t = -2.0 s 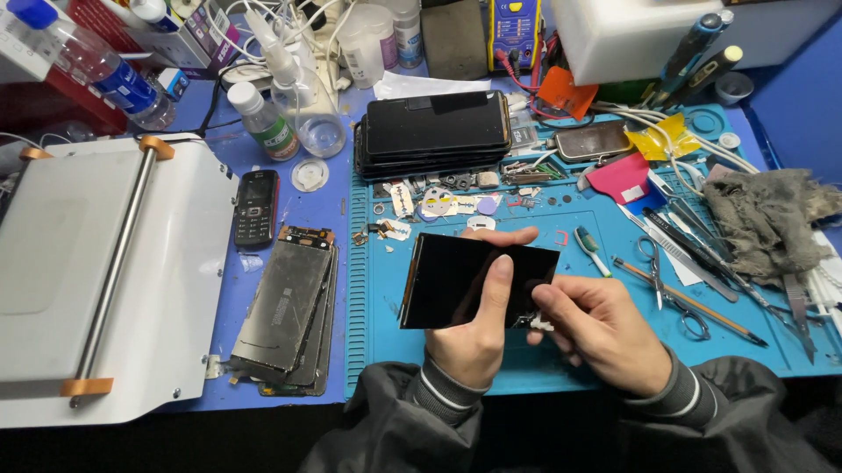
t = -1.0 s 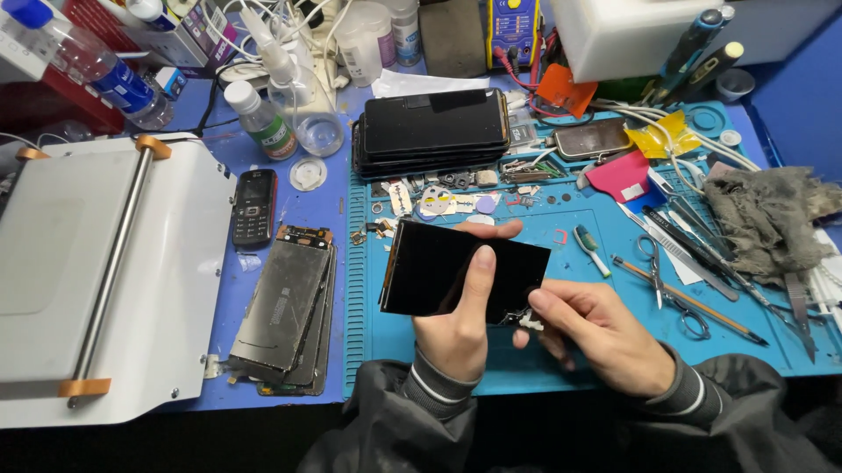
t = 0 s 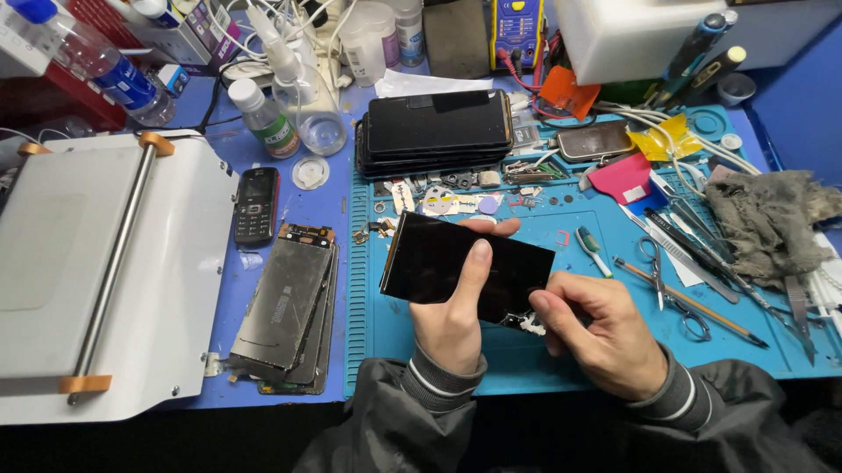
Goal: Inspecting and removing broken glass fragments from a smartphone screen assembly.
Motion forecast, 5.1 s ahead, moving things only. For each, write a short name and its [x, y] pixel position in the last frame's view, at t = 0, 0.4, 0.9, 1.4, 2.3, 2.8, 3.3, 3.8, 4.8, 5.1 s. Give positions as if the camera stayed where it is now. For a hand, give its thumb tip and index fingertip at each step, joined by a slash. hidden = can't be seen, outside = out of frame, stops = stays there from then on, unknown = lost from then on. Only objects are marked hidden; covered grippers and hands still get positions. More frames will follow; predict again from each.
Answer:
black smartphone display panel: [467, 271] [437, 265] [444, 268] [444, 268] [447, 269] [448, 269] [448, 268] [447, 269] [448, 269] [475, 272]
whitish clump of adhesive and glass fragments: [534, 326] [544, 291] [539, 277] [552, 273] [550, 279] [547, 281] hidden hidden hidden hidden
left hand: [482, 243]/[493, 230] [445, 234]/[454, 217] [453, 239]/[466, 224] [454, 240]/[463, 224] [458, 239]/[468, 226] [458, 240]/[470, 226] [459, 239]/[469, 226] [458, 240]/[470, 225] [460, 240]/[470, 225] [499, 249]/[507, 234]
right hand: [536, 297]/[551, 331] [563, 281]/[555, 307] [549, 278]/[542, 267] [565, 265]/[545, 237] [542, 290]/[572, 279] [556, 276]/[543, 264] [538, 295]/[568, 287] [551, 284]/[536, 281] [548, 282]/[535, 274] [557, 275]/[549, 318]

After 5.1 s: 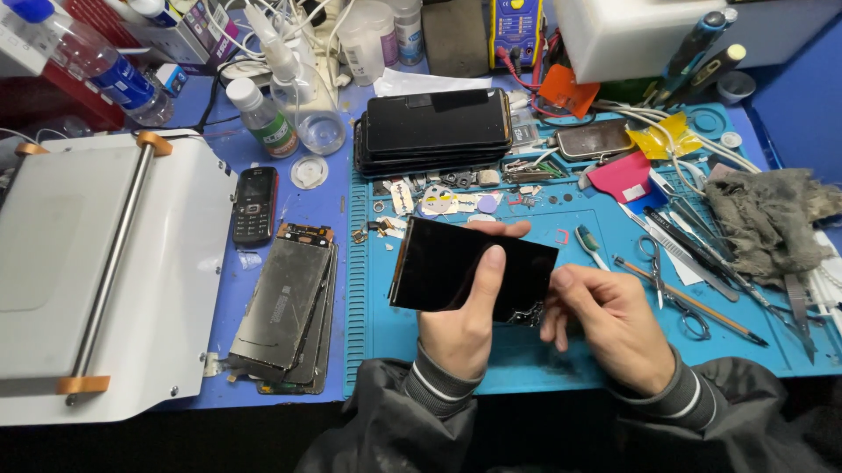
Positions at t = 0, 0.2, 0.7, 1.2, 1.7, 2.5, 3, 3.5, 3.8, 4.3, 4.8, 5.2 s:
left hand: [496, 248]/[505, 233] [496, 251]/[500, 230] [518, 262]/[501, 225] [533, 269]/[490, 217] [523, 264]/[483, 224] [522, 270]/[483, 228] [524, 269]/[488, 231] [526, 273]/[486, 233] [520, 275]/[482, 238] [523, 282]/[508, 239] [523, 277]/[508, 238] [529, 280]/[524, 256]
right hand: [556, 273]/[548, 316] [556, 277]/[542, 298] [553, 268]/[546, 295] [560, 271]/[555, 322] [548, 285]/[551, 318] [552, 294]/[545, 329] [551, 282]/[537, 295] [555, 279]/[554, 327] [546, 295]/[543, 309] [558, 285]/[537, 307] [546, 320]/[527, 313] [547, 297]/[524, 279]

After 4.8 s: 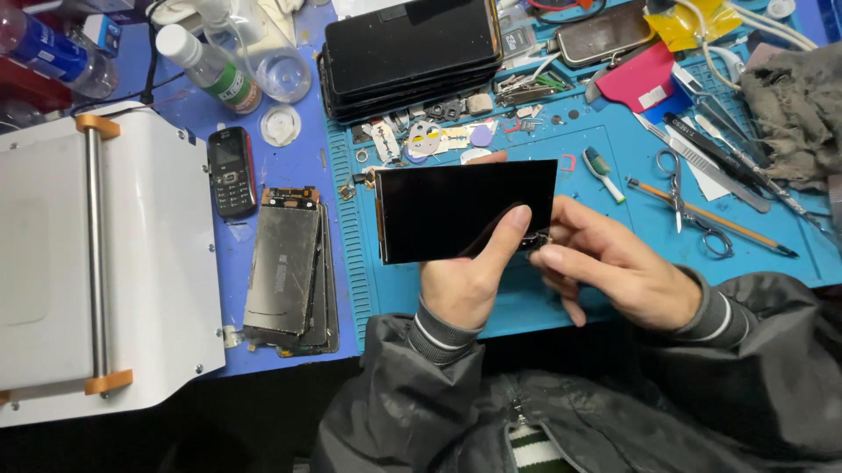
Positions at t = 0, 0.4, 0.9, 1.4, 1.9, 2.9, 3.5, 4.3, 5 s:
black smartphone display panel: [466, 212] [471, 206] [474, 209] [461, 203] [466, 206] [476, 205] [500, 179] [485, 180] [479, 180]
left hand: [518, 209]/[499, 165] [526, 211]/[519, 183] [534, 218]/[528, 197] [517, 204]/[501, 185] [519, 213]/[521, 198] [527, 208]/[522, 189] [504, 191]/[495, 157] [512, 190]/[509, 168] [504, 188]/[497, 169]
right hand: [547, 251]/[527, 244] [547, 226]/[522, 208] [552, 210]/[549, 233] [545, 243]/[523, 232] [541, 232]/[517, 231] [547, 206]/[538, 228] [579, 179]/[576, 215] [550, 228]/[511, 208] [547, 227]/[512, 214]

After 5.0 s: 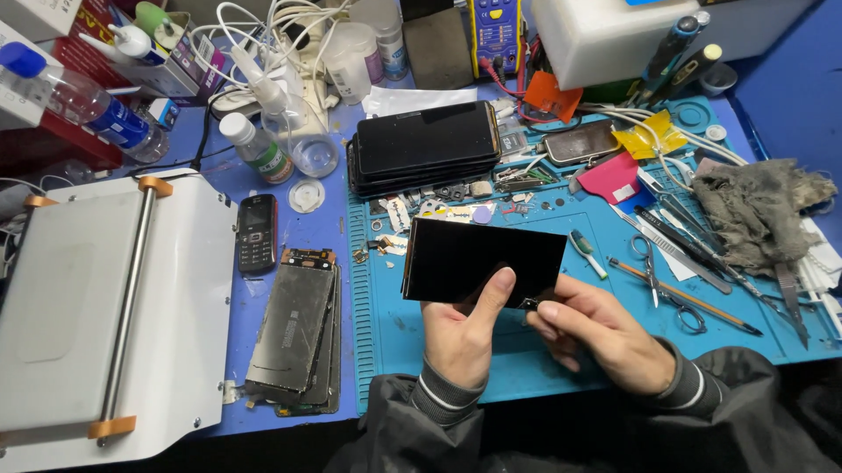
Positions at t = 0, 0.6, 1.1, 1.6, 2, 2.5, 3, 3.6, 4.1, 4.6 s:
left hand: [507, 273]/[500, 256] [496, 265]/[499, 285] [520, 285]/[522, 274] [507, 282]/[515, 266] [508, 283]/[517, 269] [516, 284]/[525, 266] [515, 281]/[525, 267] [507, 278]/[519, 265] [515, 285]/[525, 264] [518, 285]/[533, 294]
right hand: [544, 309]/[512, 296] [540, 310]/[511, 305] [550, 284]/[536, 299] [545, 303]/[526, 300] [539, 306]/[521, 302] [538, 301]/[523, 294] [534, 301]/[531, 298] [534, 300]/[540, 322] [533, 301]/[542, 317] [537, 298]/[549, 330]

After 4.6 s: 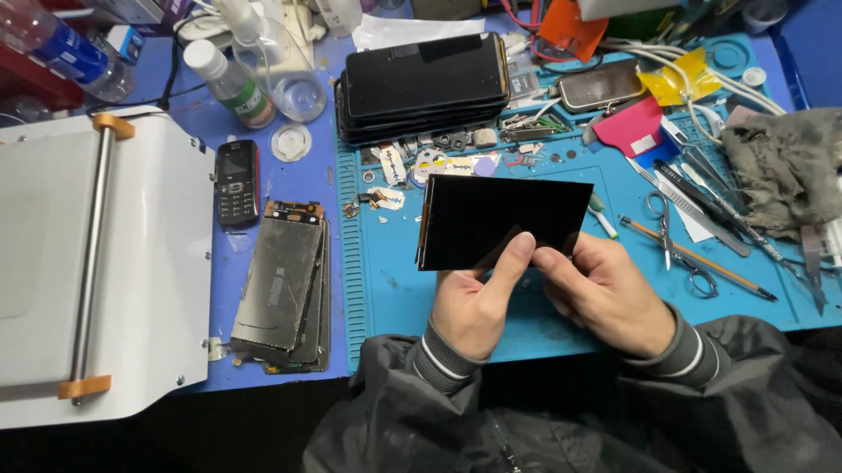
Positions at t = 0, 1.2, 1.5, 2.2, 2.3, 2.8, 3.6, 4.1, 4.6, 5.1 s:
black smartphone display panel: [503, 222] [503, 223] [497, 219] [492, 214] [492, 212] [498, 218] [489, 215] [494, 218] [485, 213] [488, 212]
left hand: [526, 239]/[542, 249] [529, 243]/[543, 280] [508, 229]/[527, 245] [502, 236]/[513, 249] [501, 238]/[513, 250] [514, 231]/[528, 244] [499, 231]/[512, 220] [518, 229]/[525, 230] [502, 235]/[512, 233] [503, 227]/[500, 266]
right hand: [543, 253]/[554, 287] [552, 256]/[546, 289] [538, 271]/[536, 297] [531, 281]/[520, 302] [537, 280]/[524, 297] [533, 278]/[538, 299] [535, 259]/[531, 281] [548, 255]/[553, 304] [549, 262]/[548, 302] [536, 276]/[531, 308]

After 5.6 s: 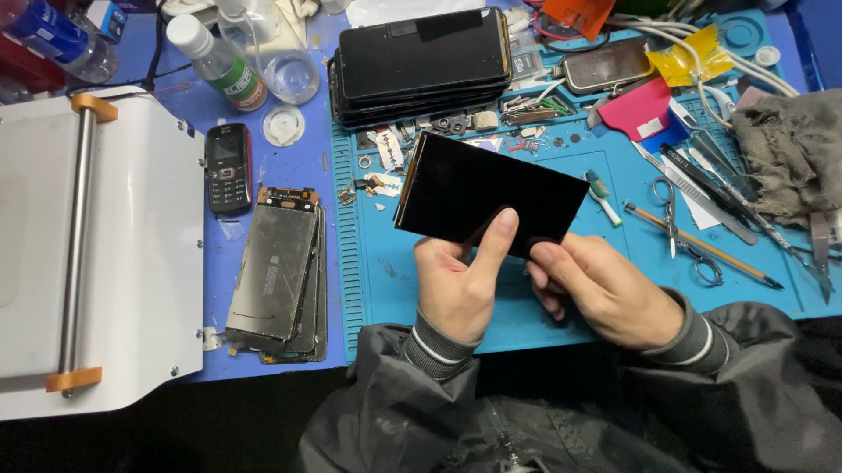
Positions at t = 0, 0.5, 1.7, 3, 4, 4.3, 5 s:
black smartphone display panel: [491, 198] [494, 198] [473, 191] [486, 196] [445, 188] stops
small grey scrap of glass and adhesive: hidden hidden [534, 258] hidden [527, 239] [530, 237] hidden
left hand: [513, 213]/[524, 229] [522, 217]/[526, 232] [483, 217]/[472, 281] [503, 210]/[490, 273] [463, 198]/[429, 267] [469, 199]/[432, 274] [469, 201]/[437, 262]
right hand: [542, 249]/[541, 292] [548, 245]/[544, 289] [549, 260]/[532, 284] [532, 264]/[525, 294] [534, 251]/[530, 233] [539, 234]/[562, 262] [530, 241]/[529, 245]

